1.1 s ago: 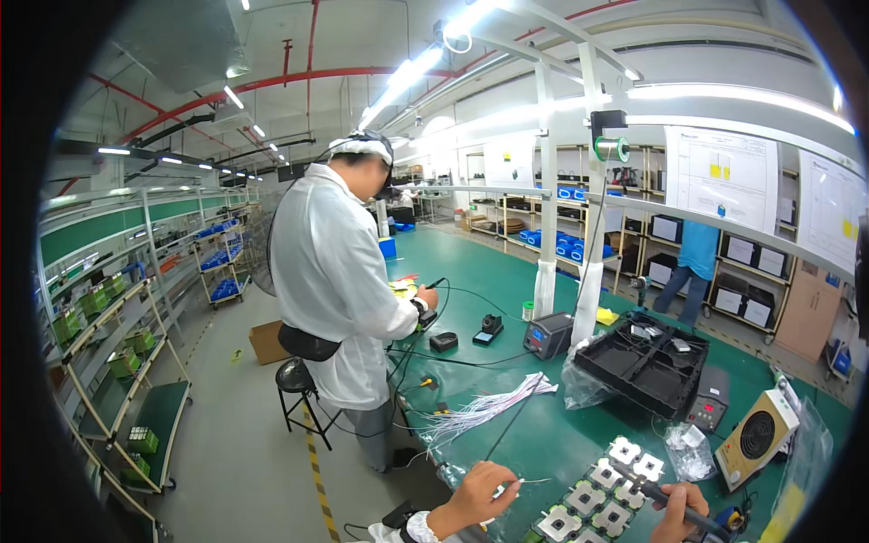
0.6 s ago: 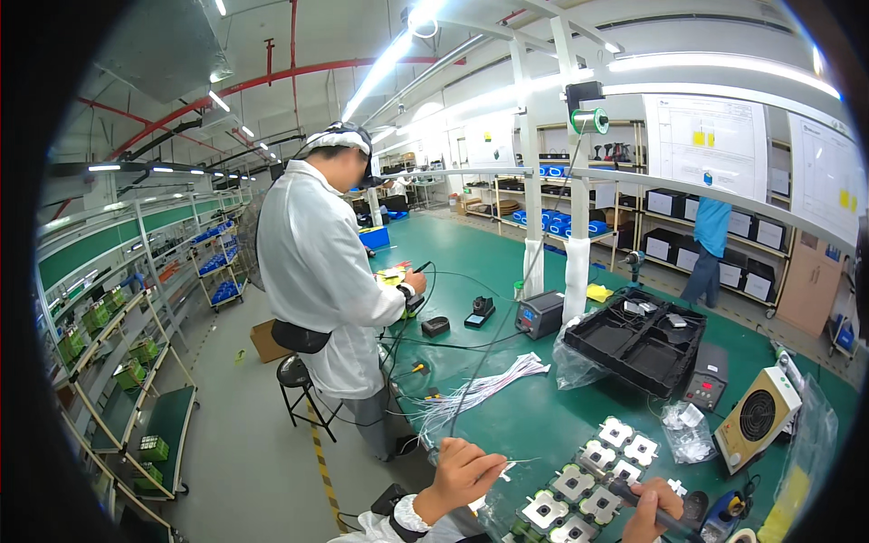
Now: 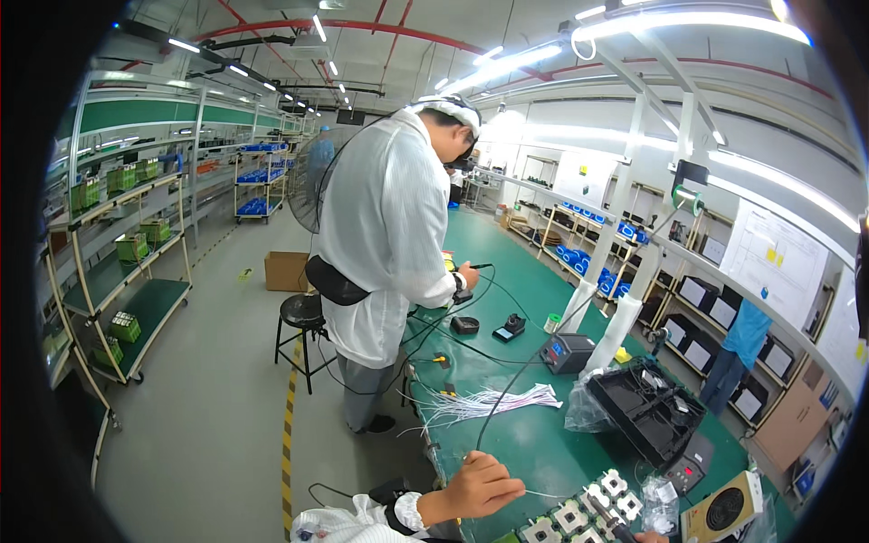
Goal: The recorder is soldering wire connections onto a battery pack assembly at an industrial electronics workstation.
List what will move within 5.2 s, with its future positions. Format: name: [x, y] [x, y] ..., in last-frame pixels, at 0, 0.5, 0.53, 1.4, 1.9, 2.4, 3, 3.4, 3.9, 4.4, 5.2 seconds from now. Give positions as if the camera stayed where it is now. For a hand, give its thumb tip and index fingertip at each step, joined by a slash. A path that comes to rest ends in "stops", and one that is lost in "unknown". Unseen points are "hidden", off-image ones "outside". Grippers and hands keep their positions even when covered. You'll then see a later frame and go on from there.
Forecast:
black-handled soldering iron: [621, 531] [615, 541] [616, 540] [634, 527] [612, 526] [598, 527] [599, 526] [602, 526] [603, 527] [610, 528] outside
solder wire with black guide sleeve: [532, 493] [507, 499] [511, 500] [497, 509] [498, 511] [493, 508] [497, 509] [501, 511] [503, 511] [476, 471] [520, 476]
left hand: [519, 489]/[517, 488] [493, 495]/[496, 492] [493, 494]/[497, 491] [486, 504]/[492, 501] [486, 508]/[488, 502] [482, 507]/[483, 500] [486, 506]/[487, 501] [488, 507]/[488, 502] [491, 509]/[491, 503] [466, 471]/[467, 465] [511, 471]/[510, 469]
right hand: [646, 541]/outside [630, 540]/outside [629, 541]/[618, 541] outside/[614, 539] outside outside outside/[581, 542] outside/[581, 541] outside/[580, 542] outside/[600, 540] outside

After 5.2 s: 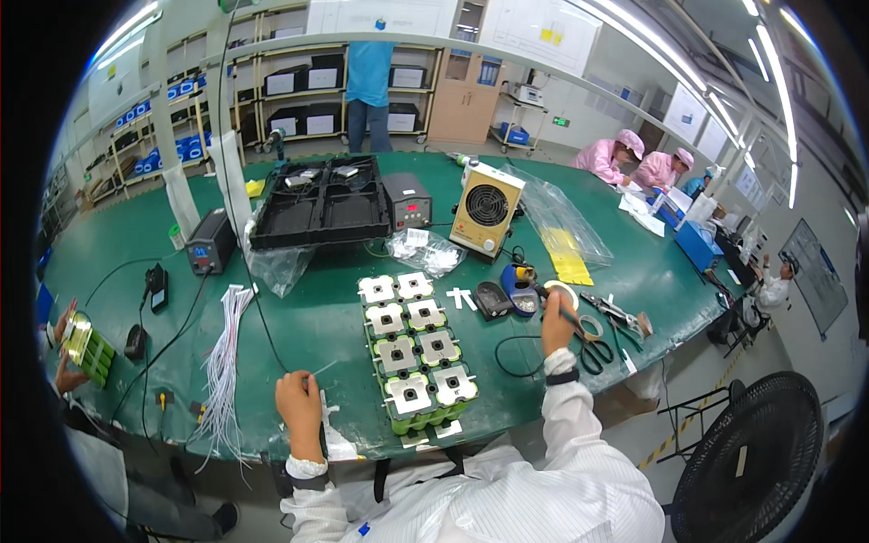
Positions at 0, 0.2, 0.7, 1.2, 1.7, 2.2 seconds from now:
black-handled soldering iron: [568, 315] [556, 279] [540, 281] stops
solder wire with black guide sleeve: [318, 372] [319, 373] [301, 373] [281, 357] [281, 354] hidden
left hand: [309, 379]/[306, 379] [311, 379]/[308, 379] [296, 382]/[293, 384] [288, 361]/[274, 347] [294, 362]/[279, 347] [307, 364]/[287, 350]
right hand: [552, 295]/[546, 294] [560, 273]/[554, 279] [493, 386]/[487, 383] [530, 451]/[509, 451] [547, 491]/[500, 486] [530, 350]/[524, 347]

